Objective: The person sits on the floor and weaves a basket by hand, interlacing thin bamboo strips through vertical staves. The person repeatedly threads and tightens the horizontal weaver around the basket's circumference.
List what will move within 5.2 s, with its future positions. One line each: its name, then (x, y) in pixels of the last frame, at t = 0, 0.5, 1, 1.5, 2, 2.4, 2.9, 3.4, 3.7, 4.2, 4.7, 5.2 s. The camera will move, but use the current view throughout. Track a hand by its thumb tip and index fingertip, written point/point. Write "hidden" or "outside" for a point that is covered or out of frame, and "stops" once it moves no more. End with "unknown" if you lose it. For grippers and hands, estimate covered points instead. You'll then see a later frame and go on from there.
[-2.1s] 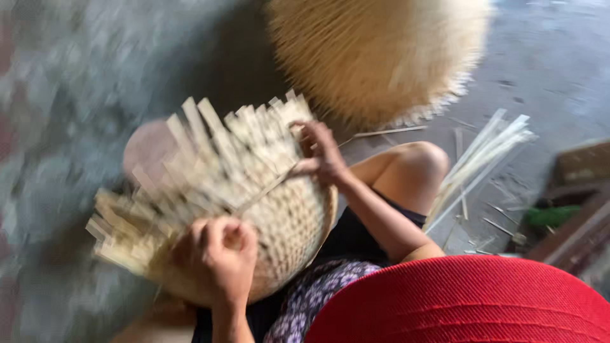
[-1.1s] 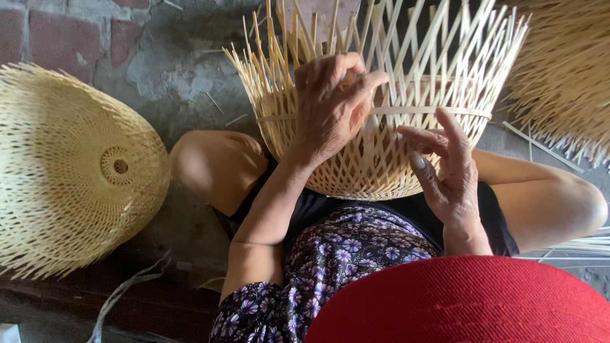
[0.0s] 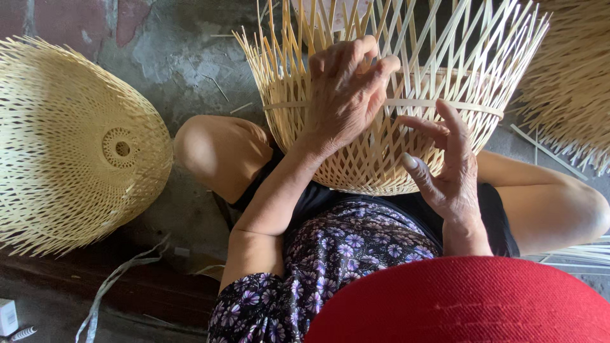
unfinished woven bamboo basket: (386, 100) (376, 97) (383, 102) (385, 106) (384, 101) (391, 100) (384, 98) (377, 97) (375, 97) (375, 95) (375, 94) (373, 90)
left hand: (383, 73)/(396, 61) (233, 70)/(237, 71) (255, 78)/(272, 80) (243, 76)/(236, 63) (394, 93)/(390, 68) (395, 103)/(391, 94) (378, 89)/(375, 69) (381, 89)/(378, 67) (372, 86)/(363, 57) (380, 92)/(370, 84) (372, 86)/(365, 83) (364, 88)/(352, 77)
right hand: (405, 162)/(442, 108) (505, 98)/(540, 72) (530, 104)/(499, 78) (524, 104)/(505, 94) (443, 89)/(447, 93) (407, 76)/(423, 71) (384, 85)/(400, 61) (386, 82)/(404, 69) (397, 84)/(399, 61) (369, 82)/(378, 57) (383, 79)/(400, 68) (389, 81)/(379, 61)

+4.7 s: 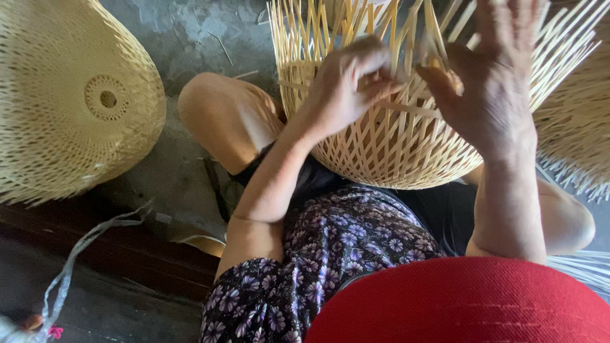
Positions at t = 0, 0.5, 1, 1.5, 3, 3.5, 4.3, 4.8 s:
unfinished woven bamboo basket: (405, 88) (405, 84) (400, 87) (406, 92) (411, 91) (412, 94) (424, 96) (404, 115)
left hand: (403, 79)/(397, 74) (394, 79)/(384, 66) (389, 77)/(387, 46) (368, 154)/(362, 110) (315, 75)/(293, 47) (336, 103)/(299, 38) (334, 107)/(290, 26) (361, 116)/(324, 50)
right hand: (419, 73)/(439, 64) (424, 77)/(421, 53) (408, 76)/(440, 10) (388, 158)/(393, 155) (536, 118)/(563, 96) (528, 136)/(563, 78) (538, 138)/(569, 70) (462, 99)/(476, 39)

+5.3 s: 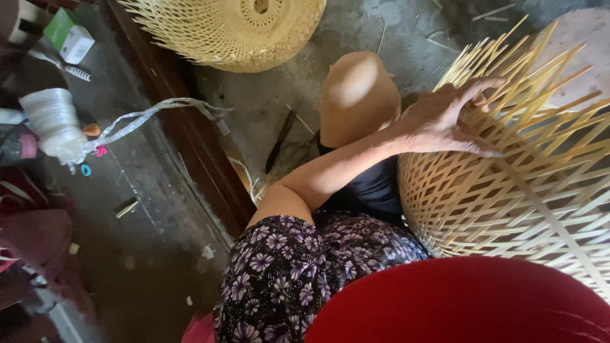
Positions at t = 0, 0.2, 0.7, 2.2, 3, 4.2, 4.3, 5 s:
unfinished woven bamboo basket: (515, 176) (524, 181) (513, 178) (518, 185) (534, 184) (575, 199) (590, 205) (580, 201)
left hand: (490, 158)/(506, 80) (486, 100)/(484, 40) (416, 76)/(423, 90) (475, 221)/(502, 201) (538, 218)/(547, 209) (595, 213)/outside (601, 209)/outside (577, 205)/outside
right hand: (577, 227)/(604, 191) (597, 235)/outside outside (581, 249)/outside outside outside outside outside

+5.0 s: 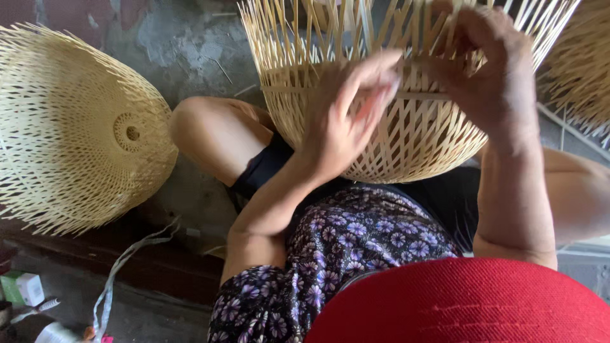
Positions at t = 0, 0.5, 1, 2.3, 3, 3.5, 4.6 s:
unfinished woven bamboo basket: (391, 84) (399, 87) (395, 86) (395, 75) (387, 71) (388, 71) (382, 73)
left hand: (392, 89)/(387, 55) (364, 177)/(353, 120) (371, 176)/(359, 112) (398, 56)/(387, 35) (390, 44)/(388, 8) (396, 43)/outside (376, 58)/(365, 24)
right hand: (433, 53)/(444, 46) (419, 154)/(427, 152) (396, 151)/(401, 154) (409, 57)/(429, 47) (412, 60)/(429, 39) (408, 51)/(418, 45) (404, 51)/(420, 47)

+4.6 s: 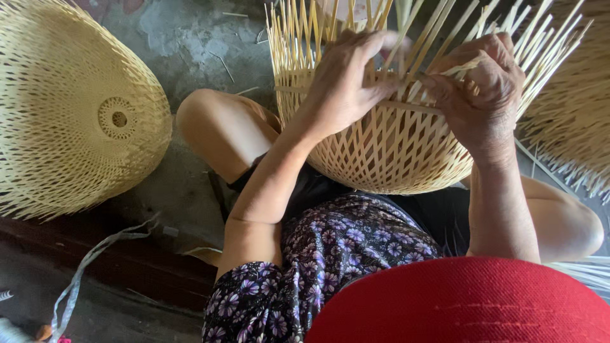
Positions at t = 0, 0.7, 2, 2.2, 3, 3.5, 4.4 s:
left hand: (396, 82)/(394, 49) (387, 74)/(390, 54) (407, 86)/(404, 70) (410, 79)/(408, 65) (394, 74)/(397, 59) (390, 142)/(388, 109) (267, 48)/(267, 43)
right hand: (424, 80)/(440, 79) (428, 76)/(445, 66) (418, 68)/(438, 72) (422, 56)/(447, 69) (412, 77)/(433, 46) (429, 96)/(443, 93) (541, 99)/(549, 70)

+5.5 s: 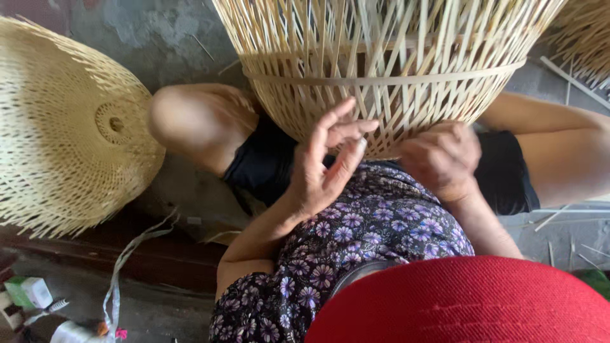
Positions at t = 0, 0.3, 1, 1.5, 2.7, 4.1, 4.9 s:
unfinished woven bamboo basket: (383, 67) (387, 71) (398, 69) (391, 68) (386, 65) stops
left hand: (356, 139)/(345, 102) (374, 163)/(360, 103) (373, 148)/(367, 97) (361, 121)/(353, 79) (397, 48)/(395, 20) (364, 59)/(359, 44) (363, 60)/(355, 52)
right hand: (406, 141)/(415, 139) (394, 143)/(400, 147) (431, 129)/(445, 138) (433, 122)/(443, 125) (423, 53)/(431, 58) (363, 56)/(386, 32) (366, 61)/(379, 20)

